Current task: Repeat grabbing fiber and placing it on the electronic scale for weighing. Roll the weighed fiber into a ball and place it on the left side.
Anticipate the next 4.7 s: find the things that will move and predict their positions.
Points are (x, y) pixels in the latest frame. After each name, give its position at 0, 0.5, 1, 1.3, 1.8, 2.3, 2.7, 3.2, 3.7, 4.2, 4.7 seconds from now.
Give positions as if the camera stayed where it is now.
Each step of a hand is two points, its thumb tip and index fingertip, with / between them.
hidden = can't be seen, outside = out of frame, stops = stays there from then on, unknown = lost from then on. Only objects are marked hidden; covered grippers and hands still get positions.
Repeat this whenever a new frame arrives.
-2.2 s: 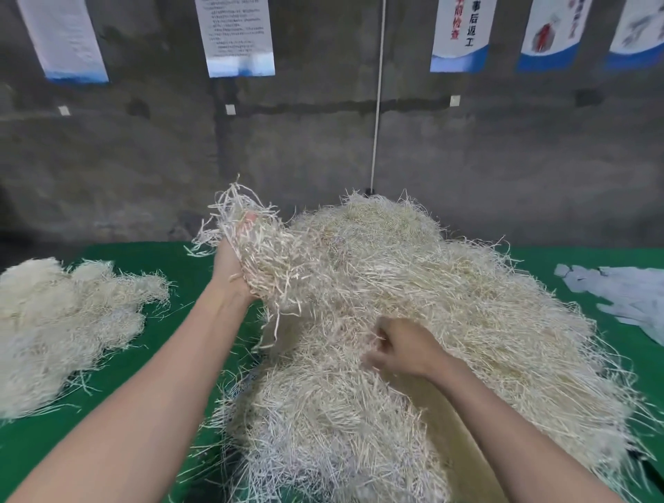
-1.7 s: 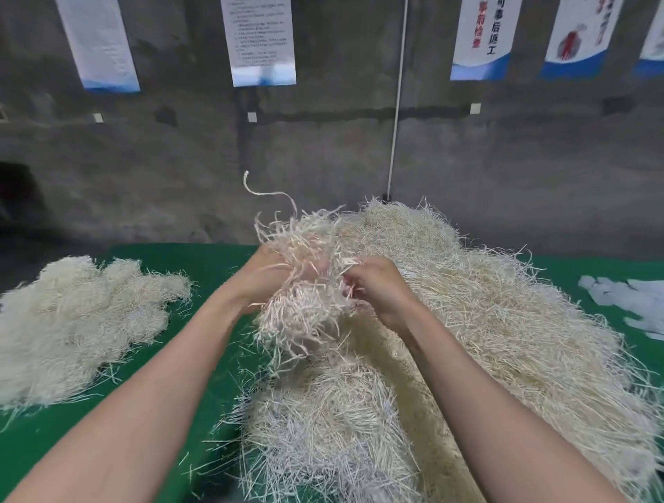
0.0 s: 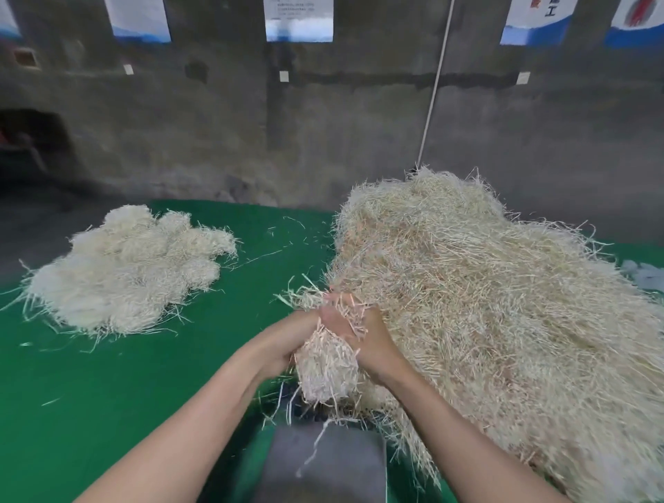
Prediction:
first bunch of pale fiber: (328, 351) (315, 386) (338, 440) (332, 459) (324, 474) (319, 472) (319, 472) (319, 472) (319, 472) (317, 472) (324, 401)
left hand: (322, 314)/(330, 323) (324, 379)/(310, 341) (337, 452)/(329, 387) (331, 454)/(309, 419) (305, 446)/(300, 418) (267, 443)/(266, 407) (224, 417)/(232, 415) (232, 423)/(239, 420) (237, 419)/(243, 416) (281, 423)/(300, 417) (323, 340)/(308, 331)
right hand: (314, 310)/(320, 311) (345, 388)/(346, 363) (343, 466)/(359, 387) (364, 470)/(346, 422) (355, 463)/(344, 426) (393, 467)/(381, 417) (397, 424)/(383, 411) (393, 424)/(382, 416) (387, 425)/(378, 418) (342, 440)/(360, 401) (331, 347)/(357, 344)

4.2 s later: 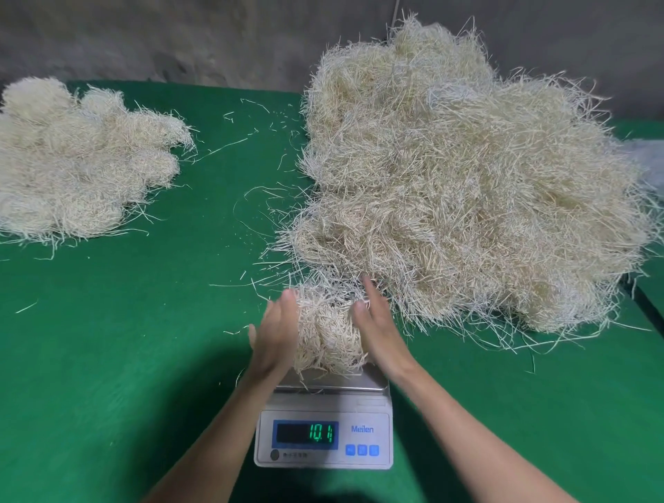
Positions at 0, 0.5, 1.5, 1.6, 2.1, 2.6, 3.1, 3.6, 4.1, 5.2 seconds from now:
first bunch of pale fiber: (327, 330) (329, 268) (327, 215) (327, 224) (353, 207) (346, 223) (342, 240) (343, 210) (361, 213) (370, 215)
left hand: (287, 294)/(301, 291) (323, 210)/(304, 202) (318, 170)/(325, 202) (312, 174)/(331, 202) (295, 171)/(318, 182) (326, 176)/(340, 195) (344, 160)/(335, 179) (327, 183)/(339, 194) (350, 193)/(363, 202) (354, 175)/(366, 199)
right hand: (350, 299)/(361, 268) (333, 215)/(354, 216) (335, 206)/(325, 218) (337, 197)/(327, 209) (384, 149)/(374, 158) (361, 194)/(346, 214) (345, 165)/(331, 165) (357, 184)/(356, 218) (371, 194)/(375, 222) (383, 188)/(380, 200)

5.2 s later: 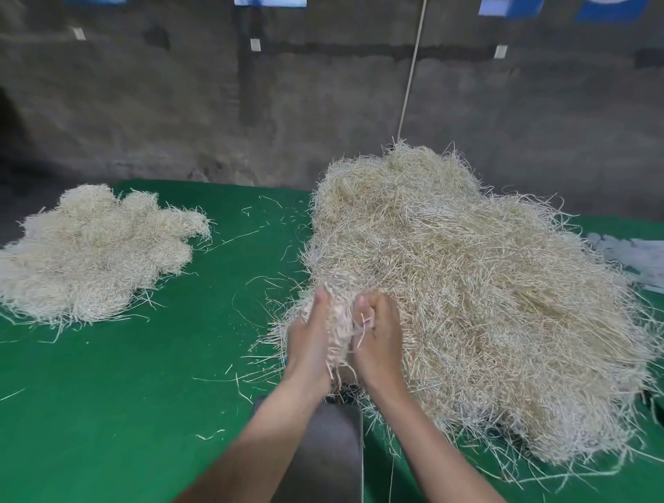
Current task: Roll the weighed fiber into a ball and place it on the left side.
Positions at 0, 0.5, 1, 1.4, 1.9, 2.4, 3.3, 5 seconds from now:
first bunch of pale fiber: (340, 327) (353, 342) (369, 318) (352, 345) (313, 351) (289, 331) (218, 322) (145, 273)
left hand: (325, 288)/(342, 306) (336, 303)/(349, 316) (313, 284)/(319, 298) (323, 321)/(334, 319) (329, 297)/(333, 297) (288, 312)/(309, 332) (256, 335)/(263, 327) (151, 301)/(168, 288)
right hand: (353, 301)/(351, 312) (353, 299)/(350, 338) (382, 275)/(390, 273) (362, 302)/(360, 296) (309, 290)/(308, 273) (306, 334)/(299, 344) (263, 318)/(259, 332) (183, 374)/(209, 306)

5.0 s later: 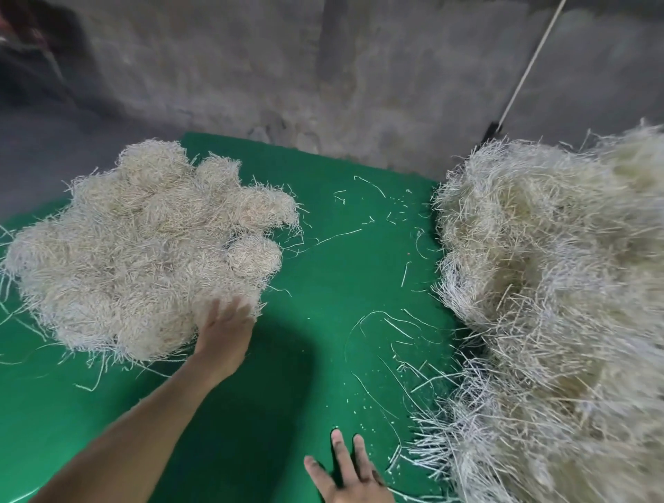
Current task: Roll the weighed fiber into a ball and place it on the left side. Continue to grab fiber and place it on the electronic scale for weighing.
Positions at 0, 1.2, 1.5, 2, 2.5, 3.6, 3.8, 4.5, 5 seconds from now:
first bunch of pale fiber: (226, 301) (296, 320) stops
left hand: (227, 336)/(249, 313) outside outside outside outside outside outside outside outside
right hand: outside/(328, 386) outside outside outside outside unknown

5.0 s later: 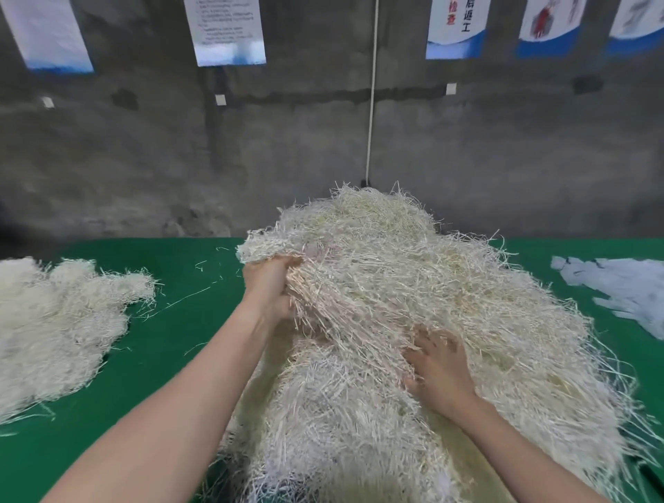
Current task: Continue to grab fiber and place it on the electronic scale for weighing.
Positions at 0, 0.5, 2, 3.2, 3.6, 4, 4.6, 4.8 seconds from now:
second bunch of pale fiber: (296, 275) (316, 257) (336, 318) (307, 258) (306, 258) (280, 237) (267, 235) (266, 242)
left hand: (302, 264)/(286, 259) (335, 259)/(341, 259) (338, 357)/(331, 331) (319, 243)/(316, 239) (315, 244)/(310, 233) (301, 216)/(297, 208) (288, 213)/(292, 200) (286, 230)/(287, 221)
right hand: (397, 372)/(395, 351) (311, 318)/(342, 240) (376, 354)/(373, 316) (341, 318)/(355, 286) (358, 351)/(373, 316) (353, 344)/(363, 295) (357, 329)/(353, 319) (365, 365)/(372, 333)

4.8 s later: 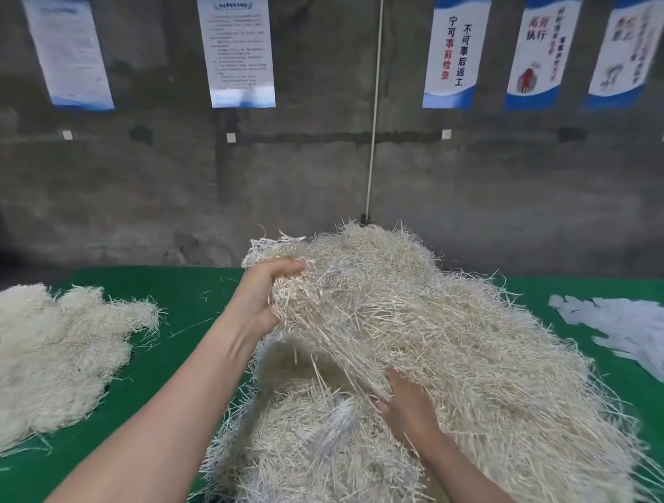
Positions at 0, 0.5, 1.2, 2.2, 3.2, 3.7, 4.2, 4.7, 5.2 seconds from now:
second bunch of pale fiber: (295, 280) (293, 275) (307, 361) (322, 277) (301, 227) (293, 280) (341, 303) (289, 283) (283, 301)
left hand: (310, 269)/(310, 261) (311, 257)/(310, 253) (297, 379)/(304, 349) (323, 254)/(340, 254) (287, 207)/(316, 204) (309, 272)/(312, 264) (334, 308)/(343, 315) (295, 265)/(305, 260) (282, 280)/(291, 279)
right hand: (373, 400)/(380, 368) (273, 346)/(314, 268) (384, 373)/(369, 355) (377, 368)/(375, 368) (357, 334)/(352, 307) (381, 335)/(386, 325) (369, 296)/(371, 294) (419, 360)/(409, 358) (379, 443)/(345, 387)

